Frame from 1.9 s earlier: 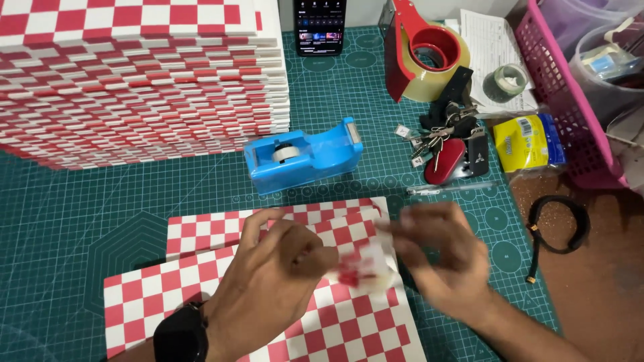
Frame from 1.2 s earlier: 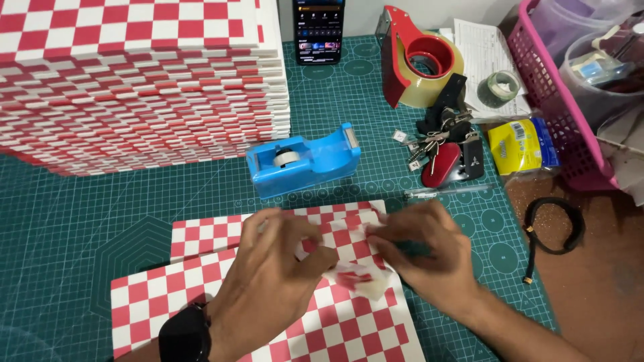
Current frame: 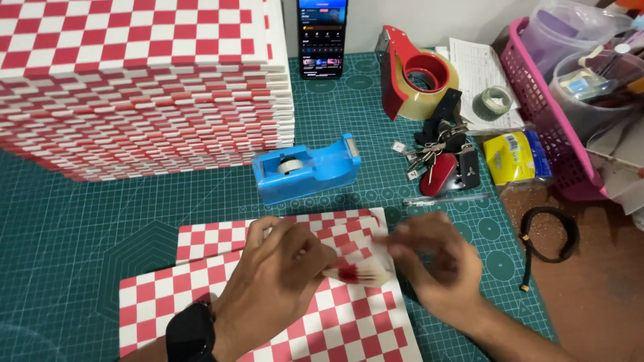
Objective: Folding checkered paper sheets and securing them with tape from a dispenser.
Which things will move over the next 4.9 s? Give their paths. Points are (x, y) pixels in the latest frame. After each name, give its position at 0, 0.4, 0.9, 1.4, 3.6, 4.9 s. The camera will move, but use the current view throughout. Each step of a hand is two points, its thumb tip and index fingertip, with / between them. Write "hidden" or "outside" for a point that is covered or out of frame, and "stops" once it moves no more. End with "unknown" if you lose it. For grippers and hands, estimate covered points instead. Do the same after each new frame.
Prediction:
bundle of red-and-white checkered sheets: (284, 328) (282, 330) (280, 331) (280, 331) (272, 333) (277, 328)
right hand: (390, 252)/(399, 233) (376, 256)/(387, 239) (376, 252)/(387, 233) (376, 246)/(387, 227) outside (388, 250)/(400, 223)

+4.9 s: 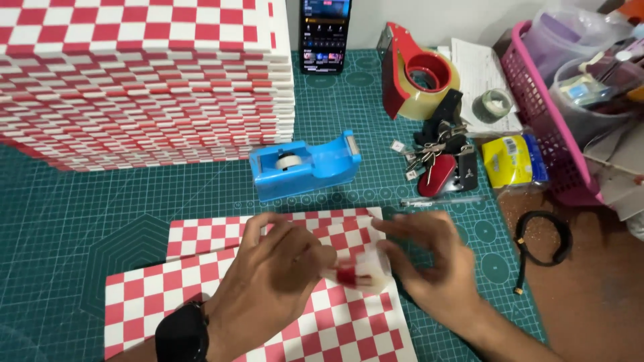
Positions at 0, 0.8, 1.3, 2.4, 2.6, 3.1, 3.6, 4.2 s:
left hand: (310, 259)/(327, 265) (320, 270)/(329, 258) (319, 263)/(328, 261) (320, 265)/(327, 259) (301, 254)/(327, 263) (306, 264)/(327, 264) (314, 260)/(325, 264) (311, 262)/(324, 265)
right hand: (388, 249)/(401, 221) (374, 246)/(388, 226) (384, 255)/(397, 243) (370, 249)/(387, 229) (395, 246)/(403, 239) (377, 259)/(400, 242) (374, 248)/(387, 235) (373, 249)/(389, 231)

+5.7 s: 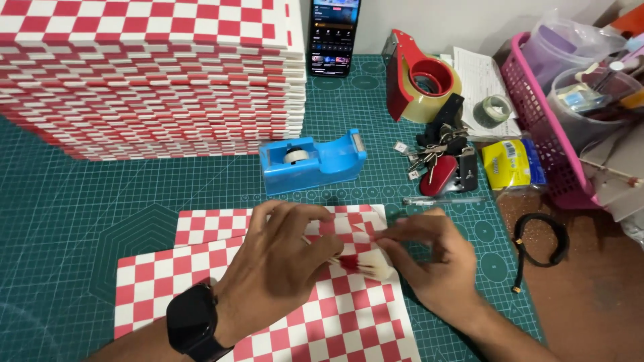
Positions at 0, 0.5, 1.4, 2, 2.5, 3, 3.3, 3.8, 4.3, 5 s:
bundle of red-and-white checkered sheets: (270, 318) (269, 316) (275, 315) (273, 315) (270, 317) (269, 319) (270, 319) (270, 318) (273, 316) (267, 333)
left hand: (330, 255)/(333, 251) (314, 245)/(329, 257) (318, 251)/(330, 255) (323, 253)/(332, 252) (328, 252)/(331, 255) (317, 252)/(331, 252) (322, 243)/(327, 264) (318, 249)/(333, 253) (333, 255)/(339, 247) (341, 274)/(349, 278)
right hand: (381, 248)/(402, 227) (375, 244)/(394, 220) (383, 245)/(404, 214) (379, 242)/(398, 210) (396, 235)/(406, 221) (380, 252)/(400, 237) (377, 243)/(392, 216) (376, 244)/(392, 211) (395, 272)/(396, 250) (385, 296)/(366, 268)

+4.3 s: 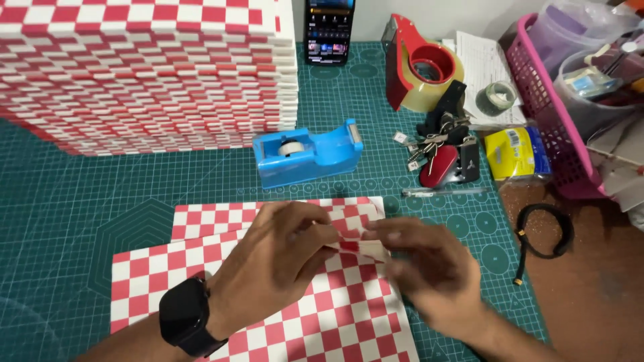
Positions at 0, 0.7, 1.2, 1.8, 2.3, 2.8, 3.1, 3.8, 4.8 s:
bundle of red-and-white checkered sheets: (266, 312) (264, 304) (258, 311) outside outside outside outside outside (12, 244)
left hand: (328, 250)/(332, 241) (331, 269)/(341, 273) (252, 281)/(264, 296) outside outside outside outside outside (322, 233)/(322, 235)
right hand: (390, 266)/(391, 244) (380, 291)/(361, 262) (407, 295)/(366, 269) (392, 285)/(356, 274) (371, 281)/(356, 279) (376, 271)/(364, 270) (392, 259)/(380, 246) (382, 268)/(372, 263) (408, 256)/(394, 260)

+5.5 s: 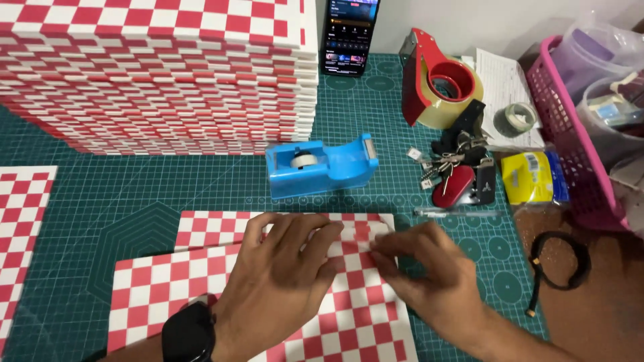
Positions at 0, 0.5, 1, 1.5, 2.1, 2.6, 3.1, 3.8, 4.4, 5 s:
left hand: (333, 254)/(337, 234) (322, 254)/(321, 262) (313, 256)/(329, 265) (312, 259)/(328, 265) (314, 252)/(333, 260) (326, 256)/(337, 260) (320, 253)/(337, 260) (313, 254)/(333, 259) (326, 253)/(336, 264) (326, 253)/(336, 268)
right hand: (376, 266)/(380, 249) (379, 258)/(384, 236) (385, 254)/(389, 235) (396, 253)/(402, 240) (392, 260)/(402, 239) (388, 257)/(397, 238) (392, 255)/(399, 232) (388, 260)/(399, 234) (387, 254)/(392, 236) (385, 255)/(389, 238)

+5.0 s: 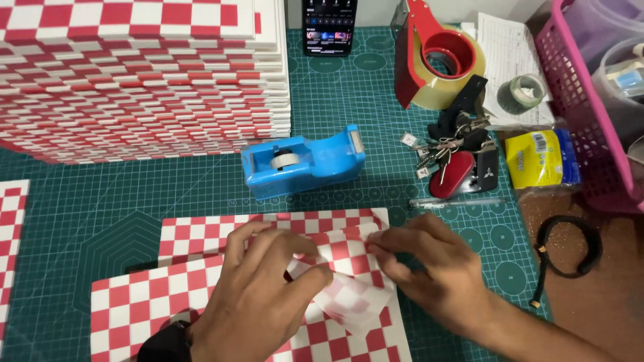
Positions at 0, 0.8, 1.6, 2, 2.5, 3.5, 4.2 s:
right hand: (374, 258)/(377, 240) (379, 262)/(384, 241) (371, 261)/(378, 244) (378, 263)/(382, 243) (386, 270)/(395, 251) (374, 256)/(381, 242) (371, 275)/(384, 251)

